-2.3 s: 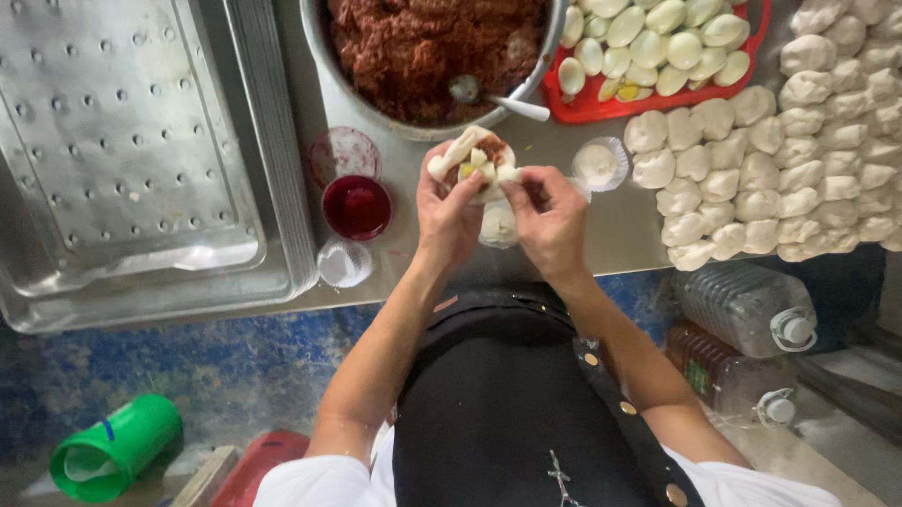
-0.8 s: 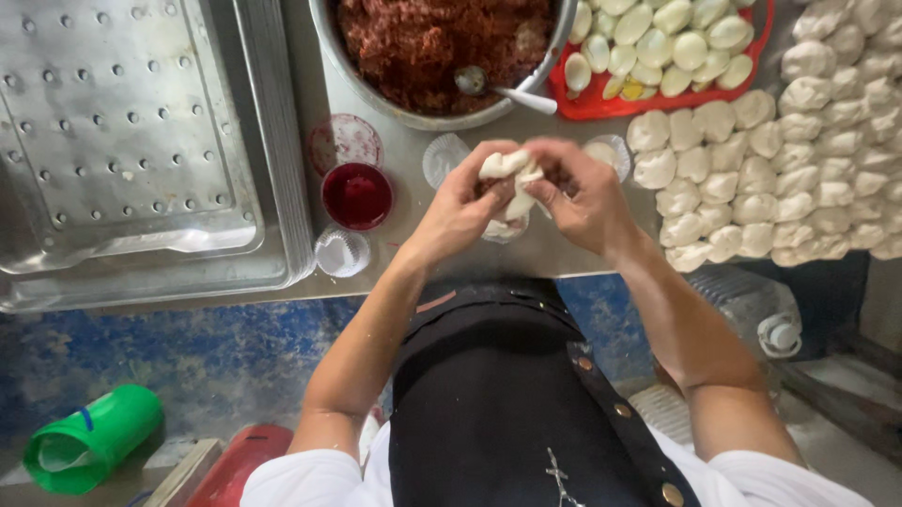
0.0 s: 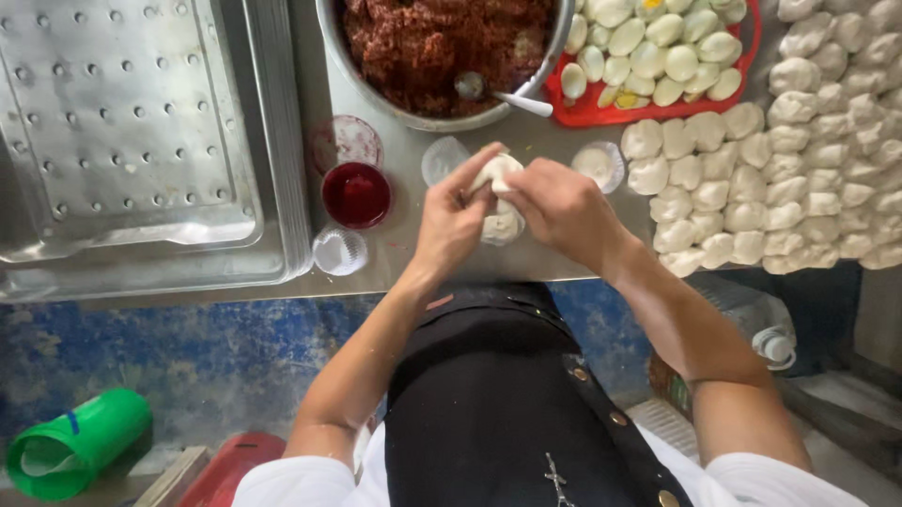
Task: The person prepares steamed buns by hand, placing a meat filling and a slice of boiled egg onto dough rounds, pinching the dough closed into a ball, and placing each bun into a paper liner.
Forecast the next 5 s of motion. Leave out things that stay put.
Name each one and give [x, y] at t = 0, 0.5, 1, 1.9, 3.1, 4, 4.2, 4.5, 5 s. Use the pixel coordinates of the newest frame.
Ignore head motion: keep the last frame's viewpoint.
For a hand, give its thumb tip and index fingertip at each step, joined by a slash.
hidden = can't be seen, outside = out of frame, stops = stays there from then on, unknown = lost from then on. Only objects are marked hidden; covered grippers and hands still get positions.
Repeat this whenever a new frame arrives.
filled white dough bun: [498, 176] [505, 168] [484, 191] [489, 175] [470, 240] [615, 227] [622, 233] [618, 250] [618, 250]
white dough piece for a bun: [682, 262] [682, 262] [682, 262] [682, 262] [682, 262] [682, 262] [682, 262] [674, 265] [540, 238]
white paper liner: [444, 161] [444, 161] [444, 161] [444, 161] [444, 161] [628, 224] [628, 233] [619, 252] [619, 252]
left hand: [491, 179]/[497, 137] [467, 169]/[491, 146] [449, 197]/[492, 154] [442, 143]/[486, 143] [435, 218]/[474, 224] [479, 221]/[489, 219] [523, 251]/[525, 238] [524, 251]/[523, 225] [516, 153]/[574, 145]
right hand: [507, 191]/[507, 173] [514, 189]/[520, 166] [514, 196]/[508, 169] [515, 187]/[519, 169] [482, 265]/[484, 232] [590, 241]/[618, 212] [612, 247]/[647, 225] [674, 268]/[692, 260] [639, 248]/[621, 197]

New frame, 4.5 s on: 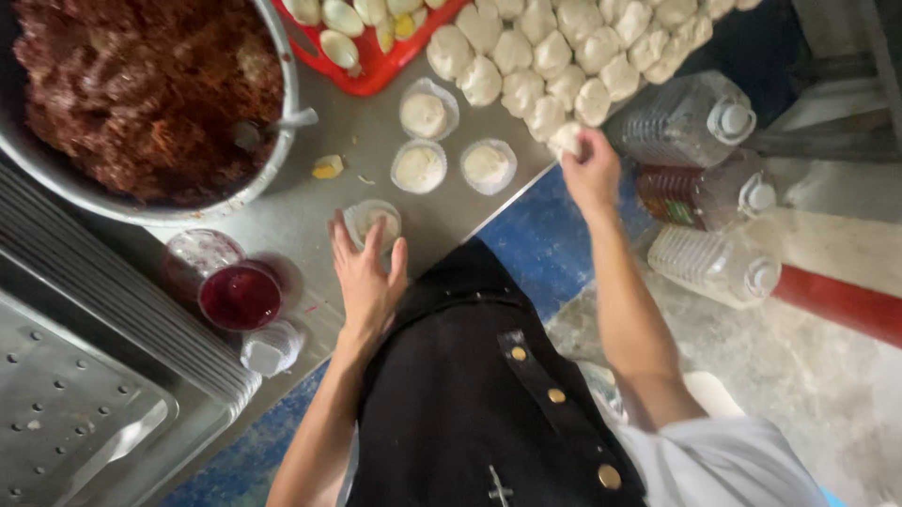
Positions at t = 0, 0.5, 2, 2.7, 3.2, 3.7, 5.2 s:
white dough piece for a bun: [567, 139] [398, 233] [330, 245] [271, 210] [223, 158] [218, 188] [217, 210]
metal spoon: [275, 125] [275, 125] [274, 132] [275, 139] [249, 160] [223, 170] [243, 168]
scoop of meat filling: hidden hidden hidden hidden [183, 178] [199, 196] [197, 219]
left hand: [400, 247]/[384, 224] [288, 197]/[346, 139] [292, 257]/[307, 236] [252, 221]/[250, 210] [158, 190]/[176, 151] [178, 200]/[169, 178] [183, 215]/[173, 199]
right hand: [563, 149]/[573, 130] [411, 258]/[368, 211] [259, 149]/[285, 124] [290, 151]/[293, 151] [288, 177]/[249, 164] [275, 193]/[227, 174] [300, 168]/[280, 155]

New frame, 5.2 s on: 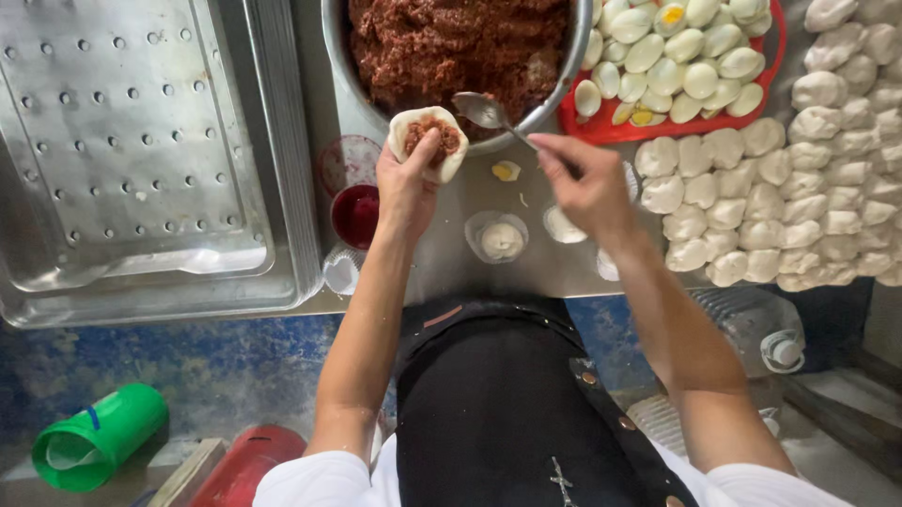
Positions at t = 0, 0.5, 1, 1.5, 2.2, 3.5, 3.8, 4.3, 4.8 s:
white dough piece for a bun: [428, 142] [431, 143] [428, 159] [458, 193] [472, 165] [496, 185] [500, 193] [499, 198] [510, 181]
metal spoon: [513, 131] [493, 147] [525, 123] [514, 114] stops
boiled egg slice: [506, 170] [506, 170] [506, 170] [505, 173] [468, 162] [499, 182] hidden hidden hidden
scoop of meat filling: [433, 139] [433, 141] [429, 157] [461, 192] [487, 163] [498, 178] hidden hidden hidden
left hand: [431, 130]/[429, 114] [436, 139]/[430, 117] [398, 153]/[422, 135] [435, 185]/[455, 170] [466, 168]/[472, 143] [496, 187]/[507, 166] [500, 191]/[517, 170] [493, 208]/[515, 174] [499, 188]/[506, 156]
right hand: [544, 159]/[535, 140] [517, 181]/[509, 154] [578, 128]/[577, 127] [504, 177]/[497, 166] [492, 205]/[503, 182] [521, 206]/[523, 170] [518, 202]/[522, 192] [517, 212]/[516, 196] [511, 204]/[516, 187]

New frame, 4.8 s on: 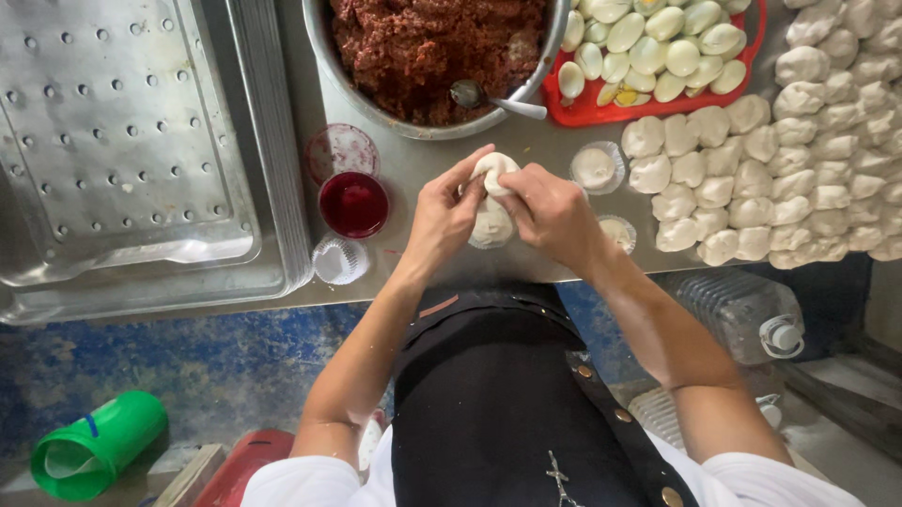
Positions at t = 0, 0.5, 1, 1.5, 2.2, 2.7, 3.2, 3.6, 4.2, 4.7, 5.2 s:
white dough piece for a bun: [495, 175] [497, 161] [476, 191] [489, 201] [489, 200] [484, 203] [491, 208] [535, 202] [521, 251] [526, 252] [439, 227]
white paper liner: hidden hidden hidden hidden hidden hidden hidden [469, 210] [469, 210] [463, 227] [436, 233]
left hand: [485, 182]/[491, 150] [467, 172]/[480, 147] [446, 215]/[467, 147] [461, 188]/[504, 170] [456, 170]/[505, 173] [450, 149]/[498, 167] [451, 165]/[503, 174] [442, 226]/[446, 212] [431, 260]/[436, 257] [440, 221]/[451, 229] [408, 236]/[431, 233]
right hand: [496, 197]/[500, 180] [507, 183]/[518, 150] [503, 197]/[498, 177] [509, 206]/[508, 189] [507, 197]/[515, 189] [505, 204]/[504, 184] [490, 240]/[491, 186] [526, 223]/[536, 181] [523, 265]/[524, 234] [520, 263]/[526, 233] [445, 245]/[440, 214]

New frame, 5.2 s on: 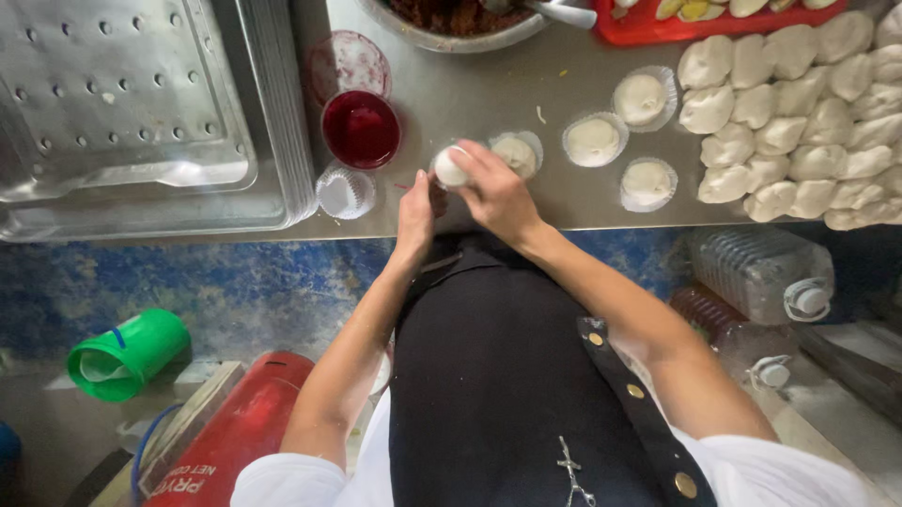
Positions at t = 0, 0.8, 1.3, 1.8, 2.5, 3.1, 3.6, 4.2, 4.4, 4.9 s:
white dough piece for a bun: [452, 165] [455, 162] [448, 125] stops
white paper liner: [448, 172] [456, 168] [452, 133] stops
white paper liner: hidden hidden hidden hidden [376, 194] [416, 206] [566, 185] [531, 188] stops
stack of white paper liners: [345, 192] [345, 192] [345, 192] [355, 195] [368, 192] [357, 196] [310, 204] stops
left hand: [417, 174]/[442, 173] [415, 185]/[424, 172] [361, 249]/[367, 245] [397, 226]/[385, 203] [389, 226]/[387, 210] [389, 226]/[382, 212] [438, 208]/[437, 183] [547, 307]/[571, 275] [506, 256]/[522, 232] [465, 201]/[480, 193]
right hand: [458, 186]/[454, 149] [469, 181]/[451, 157] [379, 211]/[356, 198] [398, 199]/[396, 188] [418, 209]/[398, 192] [453, 220]/[448, 216] [547, 221]/[558, 201] [538, 89]/[539, 79] [533, 91]/[530, 85] [503, 149]/[506, 137]

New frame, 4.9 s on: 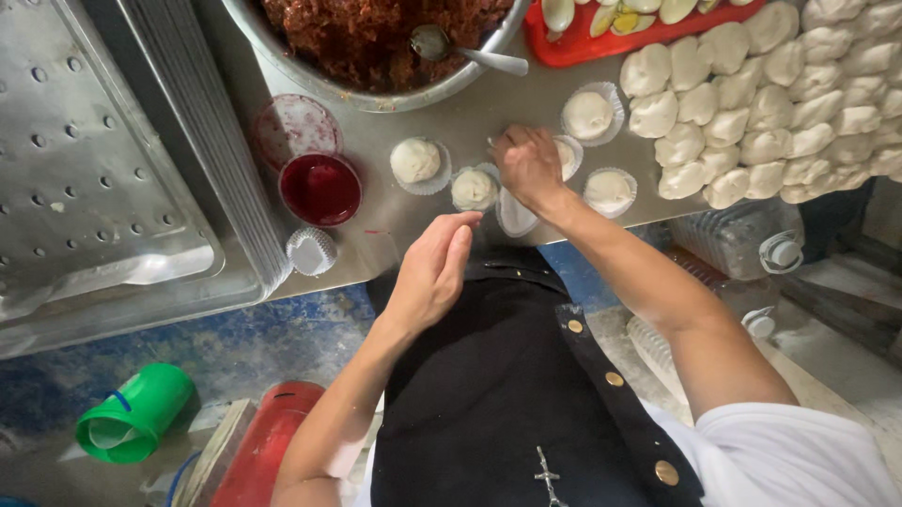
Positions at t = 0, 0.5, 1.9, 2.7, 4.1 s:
white dough piece for a bun: [653, 114] [653, 114] [656, 106] [435, 255] [462, 231]
left hand: [464, 232]/[478, 219] [467, 238]/[476, 223] [494, 222]/[501, 208] [360, 114]/[456, 49] [410, 91]/[482, 47]
right hand: [493, 158]/[495, 146] [603, 19]/[603, 22] [636, 113]/[657, 109] [513, 198]/[513, 72] [429, 194]/[476, 96]

